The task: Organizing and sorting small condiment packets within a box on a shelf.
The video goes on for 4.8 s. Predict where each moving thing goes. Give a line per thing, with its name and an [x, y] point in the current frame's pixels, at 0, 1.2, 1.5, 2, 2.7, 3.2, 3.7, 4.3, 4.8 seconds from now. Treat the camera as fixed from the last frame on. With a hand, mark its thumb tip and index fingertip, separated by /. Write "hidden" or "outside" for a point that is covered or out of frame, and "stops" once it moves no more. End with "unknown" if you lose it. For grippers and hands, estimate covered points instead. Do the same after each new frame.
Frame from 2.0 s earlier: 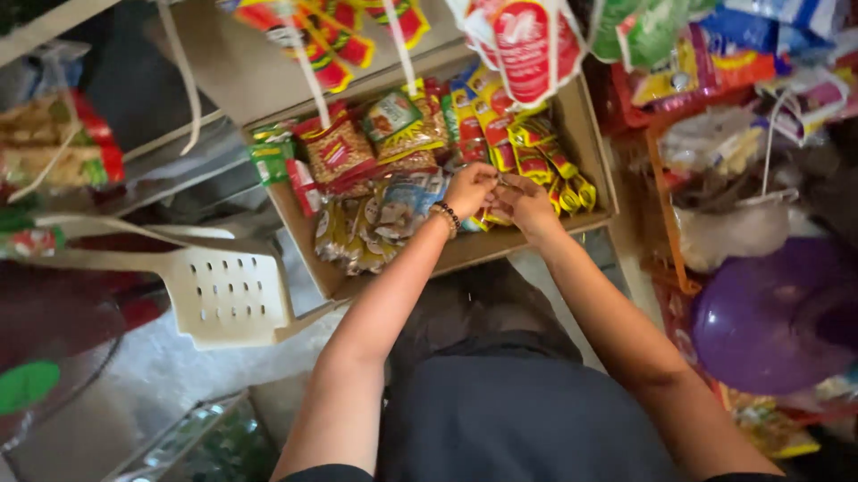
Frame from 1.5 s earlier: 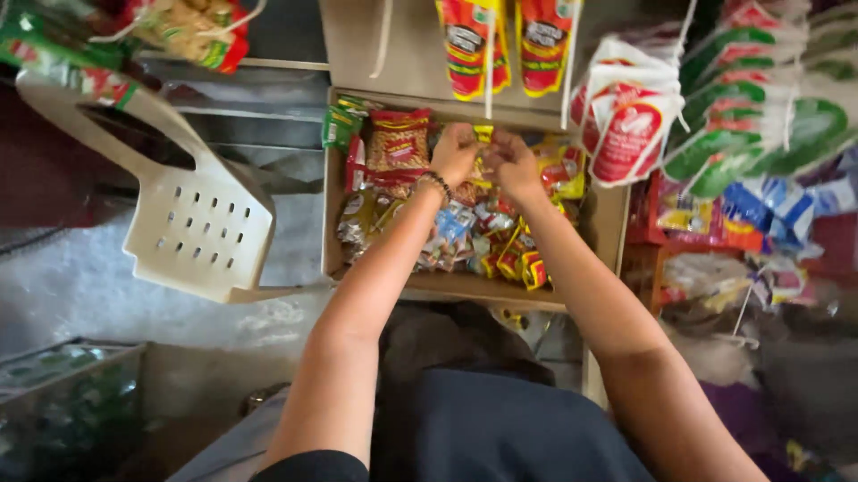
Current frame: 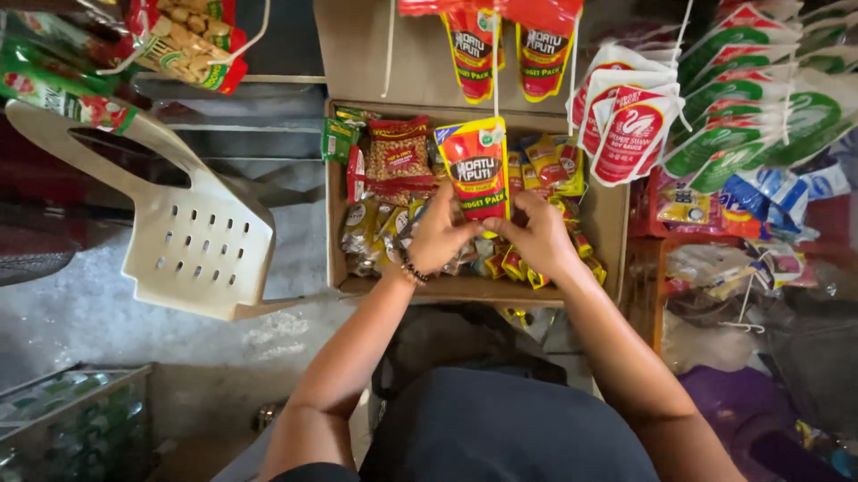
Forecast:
red and yellow Datu Puti pouch: [476, 171] [565, 274] [572, 236] [572, 236] hidden hidden hidden hidden hidden
red and yellow Datu Puti pouch: [472, 51] [472, 51] [472, 51] [472, 51] [472, 51] [538, 15] [546, 58] [575, 157] [583, 227]
left hand: [489, 224]/[479, 184] [551, 295]/[552, 288] [551, 282]/[547, 266] [527, 256]/[520, 253] [494, 127]/[494, 122] [514, 76]/[495, 54] [525, 124]/[521, 106] [548, 212]/[545, 193] [554, 274]/[551, 256]
right hand: [487, 222]/[497, 213] [556, 292]/[552, 293] [567, 293]/[570, 283] [535, 262]/[536, 251] [517, 127]/[514, 113] [526, 83]/[528, 72] [539, 127]/[541, 123] [566, 210]/[566, 200] [565, 276]/[566, 274]

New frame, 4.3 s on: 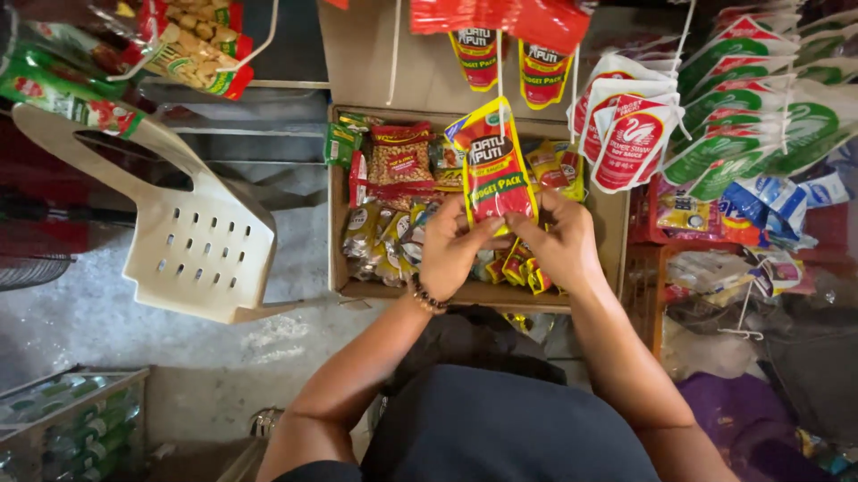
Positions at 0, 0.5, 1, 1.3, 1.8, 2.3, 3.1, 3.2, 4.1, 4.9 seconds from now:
red and yellow Datu Puti pouch: [492, 163] [523, 236] [574, 256] [590, 266] [583, 232] hidden hidden hidden hidden hidden
red and yellow Datu Puti pouch: [475, 54] [475, 54] [475, 54] [475, 54] [475, 54] [475, 54] [537, 46] [538, 61] [541, 227] [612, 268]
left hand: [495, 220]/[493, 200] [507, 283]/[505, 265] [560, 281]/[562, 269] [573, 285]/[575, 267] [545, 262]/[539, 257] [517, 121]/[517, 111] [530, 95]/[530, 79] [532, 112]/[530, 95] [541, 262]/[541, 251] [610, 305]/[609, 296]
right hand: [512, 218]/[513, 207] [520, 286]/[522, 283] [562, 290]/[560, 290] [582, 294]/[585, 287] [566, 257]/[564, 248] [542, 116]/[559, 80] [539, 102]/[544, 86] [539, 123]/[544, 108] [542, 271]/[560, 265] [632, 310]/[641, 301]

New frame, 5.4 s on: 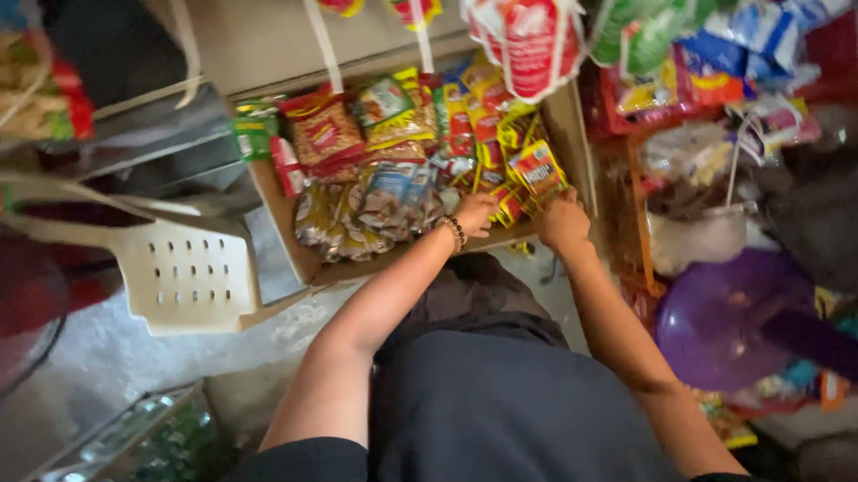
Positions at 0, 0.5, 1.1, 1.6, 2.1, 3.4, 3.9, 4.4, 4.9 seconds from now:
red and yellow Datu Puti pouch: [341, 7] [341, 7] outside outside outside [530, 130] [513, 100] stops
left hand: [499, 206]/[500, 203] [386, 55]/[386, 49] outside outside [317, 29]/outside [535, 180]/[537, 167] [526, 180]/[525, 178] [420, 68]/[424, 70] outside
right hand: [537, 210]/[552, 204] [380, 57]/[371, 5] outside outside [315, 43]/outside [536, 176]/[563, 149] [541, 176]/[560, 141] [414, 66]/[418, 13] outside

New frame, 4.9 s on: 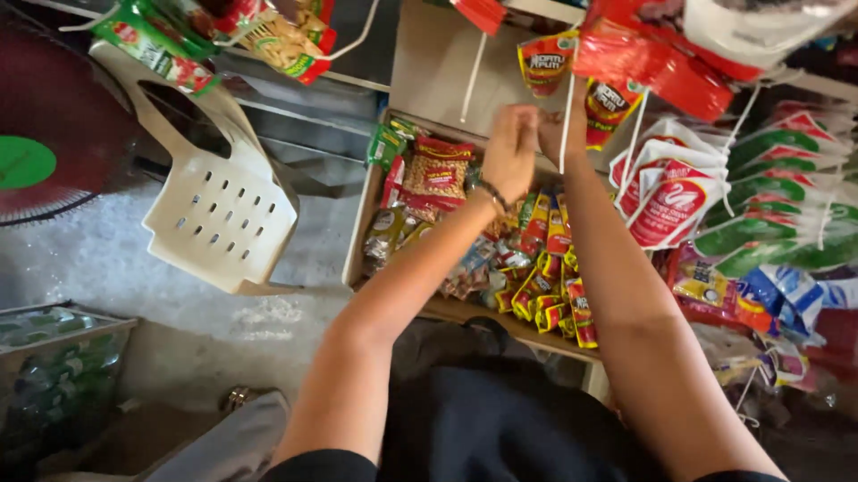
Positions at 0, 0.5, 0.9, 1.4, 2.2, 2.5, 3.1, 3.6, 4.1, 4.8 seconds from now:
red and yellow Datu Puti pouch: [546, 63] [537, 70] [551, 101] [621, 231] [558, 303] [555, 296] [600, 275] [600, 275] [600, 275] hidden
red and yellow Datu Puti pouch: [607, 107] [607, 107] [607, 107] [607, 107] [607, 107] [607, 107] [607, 107] [607, 107] [615, 113] [617, 225]
left hand: [532, 122]/[532, 111] [575, 165]/[574, 147] [567, 160]/[566, 147] [568, 172]/[541, 129] [513, 320]/[508, 309] [512, 326]/[515, 326] [533, 262]/[531, 261] [592, 117]/[581, 88] [596, 152]/[595, 129] [583, 260]/[585, 237]
right hand: [527, 113]/[574, 64] [534, 102]/[544, 82] [539, 159]/[545, 142] [554, 266]/[566, 253] [523, 324]/[526, 315] [518, 322]/[519, 317] [546, 268]/[544, 261] [616, 134]/[652, 104] [600, 161]/[616, 149] [589, 271]/[603, 258]

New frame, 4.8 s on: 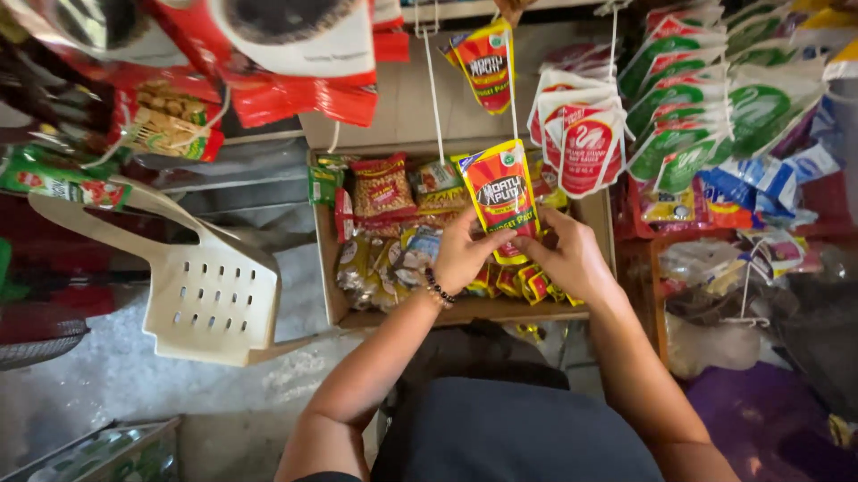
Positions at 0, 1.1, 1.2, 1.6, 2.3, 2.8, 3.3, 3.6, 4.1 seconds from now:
red and yellow Datu Puti pouch: [501, 198] [489, 284] [491, 275] [491, 275] hidden hidden hidden hidden hidden
red and yellow Datu Puti pouch: [487, 67] [487, 67] [487, 67] [487, 67] [487, 67] outside outside [478, 40] [488, 148]
left hand: [510, 233]/[506, 211] [490, 316]/[485, 307] [489, 320]/[484, 309] [494, 284]/[496, 284] [504, 51]/[483, 27] [494, 17]/[472, 3] [493, 65]/[488, 48] [491, 126]/[489, 111] [492, 207]/[487, 188]
right hand: [518, 242]/[528, 225] [492, 319]/[490, 321] [492, 321]/[490, 325] [500, 287]/[498, 286] [526, 62]/[537, 29] [496, 28]/[502, 11] [499, 73]/[501, 67] [499, 131]/[504, 122] [496, 214]/[503, 189]

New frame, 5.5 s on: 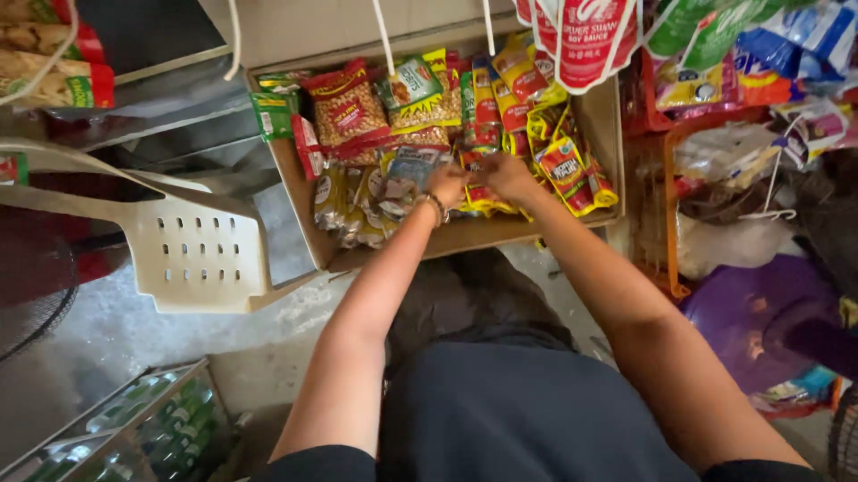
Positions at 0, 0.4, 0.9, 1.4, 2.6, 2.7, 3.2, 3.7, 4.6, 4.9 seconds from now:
red and yellow Datu Puti pouch: hidden hidden outside outside [430, 98] [434, 120] [455, 194] [468, 211] [450, 188] [450, 188]
left hand: [469, 175]/[465, 179] outside outside outside [425, 94]/[437, 85] [425, 110]/[435, 95] [434, 171]/[441, 176] [466, 213]/[454, 202] [459, 231]/[459, 228] [470, 178]/[468, 180]
right hand: [469, 177]/[478, 168] outside outside outside [474, 76]/[497, 30] [480, 99]/[486, 76] [478, 176]/[479, 166] [460, 228]/[463, 215] [461, 237]/[458, 235] [468, 182]/[466, 177]

